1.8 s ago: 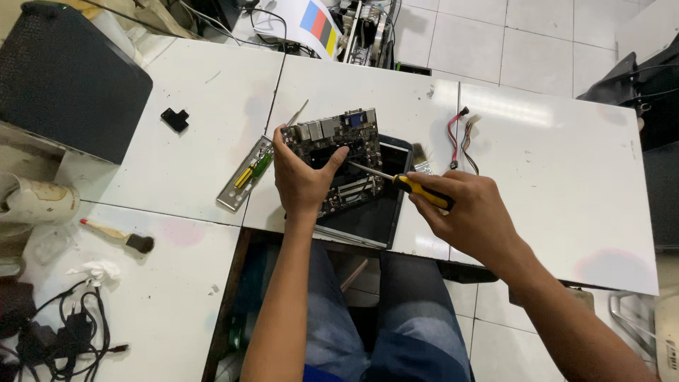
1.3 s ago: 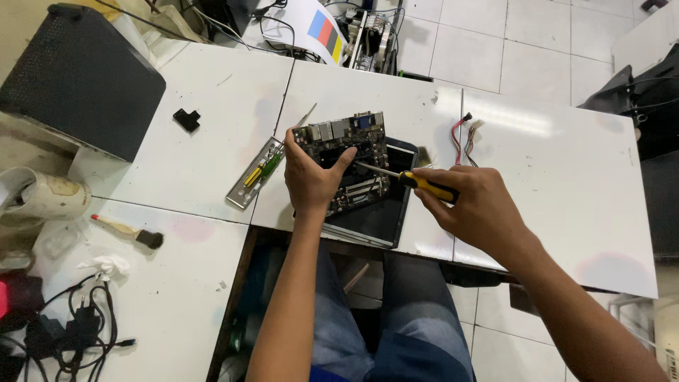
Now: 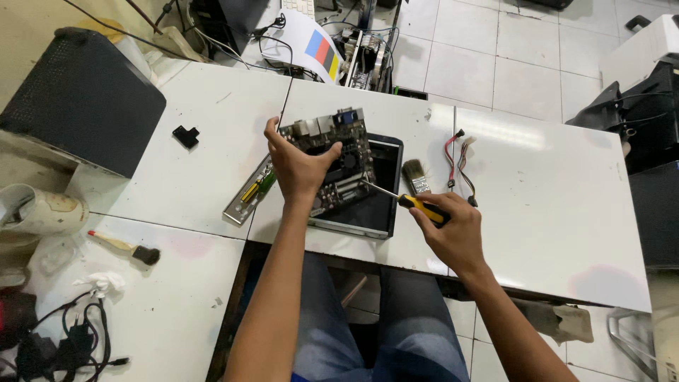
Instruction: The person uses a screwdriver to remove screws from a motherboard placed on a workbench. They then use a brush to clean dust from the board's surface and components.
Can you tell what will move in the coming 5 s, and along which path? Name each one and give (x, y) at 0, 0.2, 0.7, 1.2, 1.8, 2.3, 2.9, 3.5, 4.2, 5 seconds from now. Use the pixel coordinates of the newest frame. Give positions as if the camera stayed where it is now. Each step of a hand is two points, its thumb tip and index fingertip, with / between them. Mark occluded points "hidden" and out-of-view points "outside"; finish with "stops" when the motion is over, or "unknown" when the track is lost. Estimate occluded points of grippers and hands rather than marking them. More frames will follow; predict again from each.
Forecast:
small black motherboard: (330, 161) (335, 164) (347, 172) (343, 172) (340, 172) (340, 173) (341, 171) stops
yellow and black screwdriver: (407, 202) (418, 201) (429, 181) (390, 177) (389, 172) (389, 172) (383, 168) (388, 165) (383, 157) (377, 160)
left hand: (338, 139)/(275, 117) (337, 140)/(285, 123) (342, 169)/(307, 123) (340, 175)/(309, 126) (341, 174)/(309, 127) (340, 175)/(309, 128) (340, 174)/(309, 128) (339, 172)/(308, 129) (338, 170)/(334, 140) (338, 167)/(339, 155)
right hand: (411, 209)/(416, 194) (421, 209)/(427, 195) (435, 190)/(443, 173) (396, 184)/(397, 170) (398, 177)/(402, 164) (394, 171)/(400, 163) (391, 160)/(405, 168) (393, 156)/(414, 172) (385, 165)/(392, 156) (380, 163)/(385, 152)

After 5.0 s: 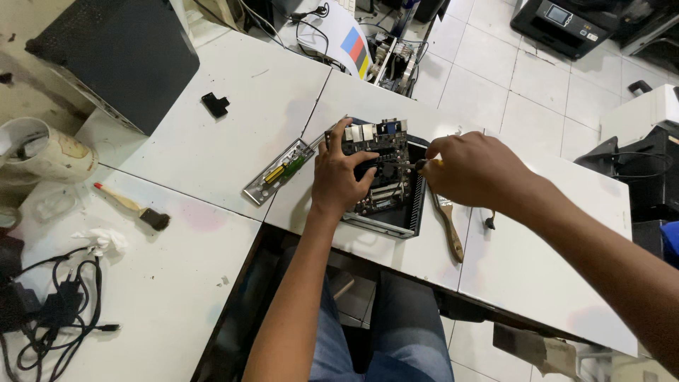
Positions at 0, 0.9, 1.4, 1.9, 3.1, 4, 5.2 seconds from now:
yellow and black screwdriver: (424, 164) (422, 168) (434, 178) (431, 159) (435, 167) (424, 162) (430, 160)
right hand: (429, 168)/(432, 158) (426, 170)/(441, 172) (439, 189)/(457, 186) (445, 172)/(438, 150) (437, 164)/(449, 157) (436, 165)/(439, 155) (440, 169)/(440, 162)

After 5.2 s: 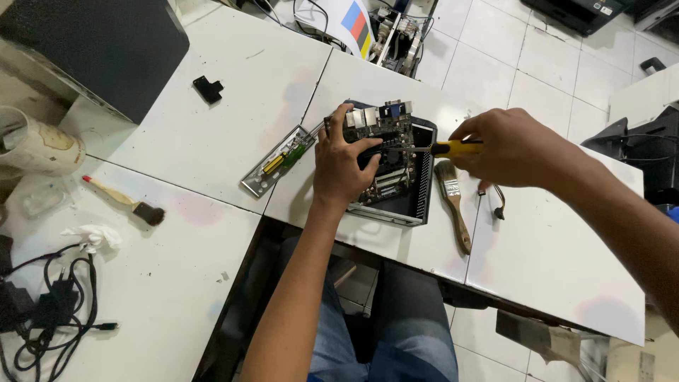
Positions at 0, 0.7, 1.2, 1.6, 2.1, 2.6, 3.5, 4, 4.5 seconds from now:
small black motherboard: (377, 151) (377, 151) (375, 150) (374, 150) (374, 148) (373, 149) (375, 150) (358, 162) (363, 162)
yellow and black screwdriver: (441, 150) (436, 155) (441, 153) (439, 152) (434, 150) (443, 148) (444, 156) (447, 170) (432, 188)
left hand: (377, 155)/(380, 143) (377, 155)/(380, 143) (376, 154)/(379, 142) (377, 154)/(379, 142) (375, 156)/(377, 142) (376, 155)/(378, 143) (377, 154)/(379, 143) (357, 165)/(357, 151) (363, 166)/(364, 153)
right hand: (452, 160)/(452, 151) (451, 149)/(448, 159) (463, 164)/(448, 148) (444, 157)/(447, 153) (441, 159)/(438, 147) (449, 159)/(458, 135) (467, 165)/(441, 150) (451, 188)/(456, 161) (424, 155)/(423, 133)

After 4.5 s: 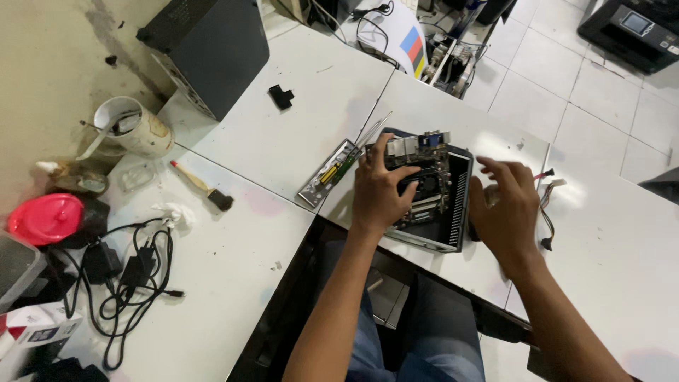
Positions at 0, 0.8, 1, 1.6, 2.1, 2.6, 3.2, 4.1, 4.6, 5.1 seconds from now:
green-handled screwdriver: (351, 158) (354, 146) (359, 148) (516, 154) (519, 205) (511, 201) (513, 194) (497, 201) (488, 191) (487, 197)
right hand: (476, 177)/(478, 157) (334, 169)/(335, 173) (330, 167)/(332, 172) (564, 168)/(552, 161) (528, 210)/(524, 205) (522, 203)/(516, 196) (525, 192)/(516, 194) (513, 200)/(513, 225) (489, 192)/(491, 204) (483, 206)/(485, 198)

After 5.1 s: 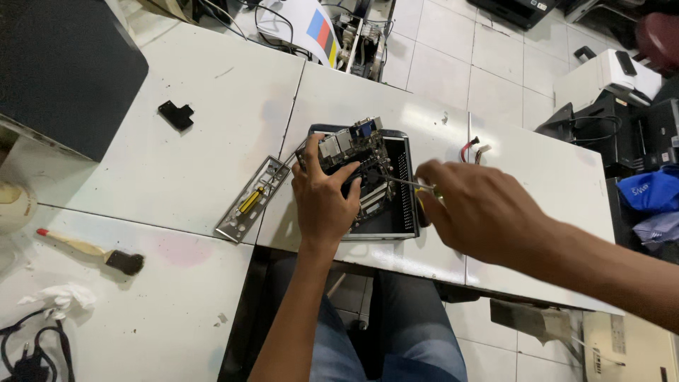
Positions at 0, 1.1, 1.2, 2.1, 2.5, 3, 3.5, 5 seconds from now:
green-handled screwdriver: (428, 187) (424, 169) (426, 168) (415, 171) (410, 181) (400, 177) (426, 171) (410, 179)
right hand: (426, 198)/(426, 187) (437, 160)/(435, 183) (435, 161)/(441, 174) (441, 179)/(453, 187) (437, 196)/(447, 196) (420, 181)/(441, 197) (441, 156)/(426, 174) (445, 191)/(414, 168)

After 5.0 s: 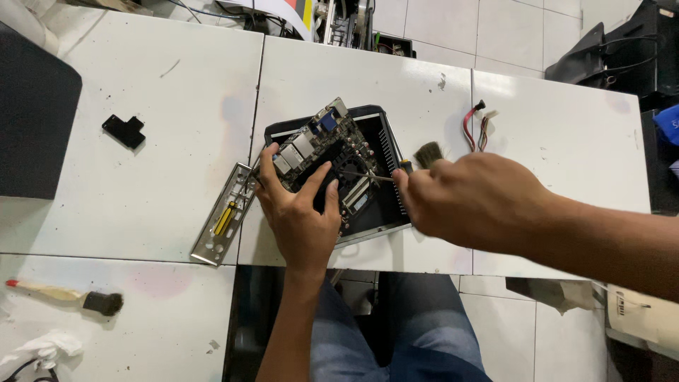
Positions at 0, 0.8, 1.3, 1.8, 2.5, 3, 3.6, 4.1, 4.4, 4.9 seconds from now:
green-handled screwdriver: (394, 180) (394, 161) (396, 168) (400, 168) (402, 158) (384, 173) (404, 157) (403, 170) (407, 161) (408, 169)
left hand: (332, 181)/(328, 166) (331, 181)/(327, 164) (331, 178)/(326, 161) (329, 178)/(325, 163) (332, 170)/(332, 155) stops
right hand: (437, 191)/(397, 167) (393, 151)/(401, 164) (437, 163)/(425, 163) (437, 168)/(444, 174) (413, 151)/(418, 164) (416, 188)/(413, 188) (414, 160)/(416, 157) (413, 173)/(418, 174) (417, 157)/(417, 163) (416, 179)/(420, 175)

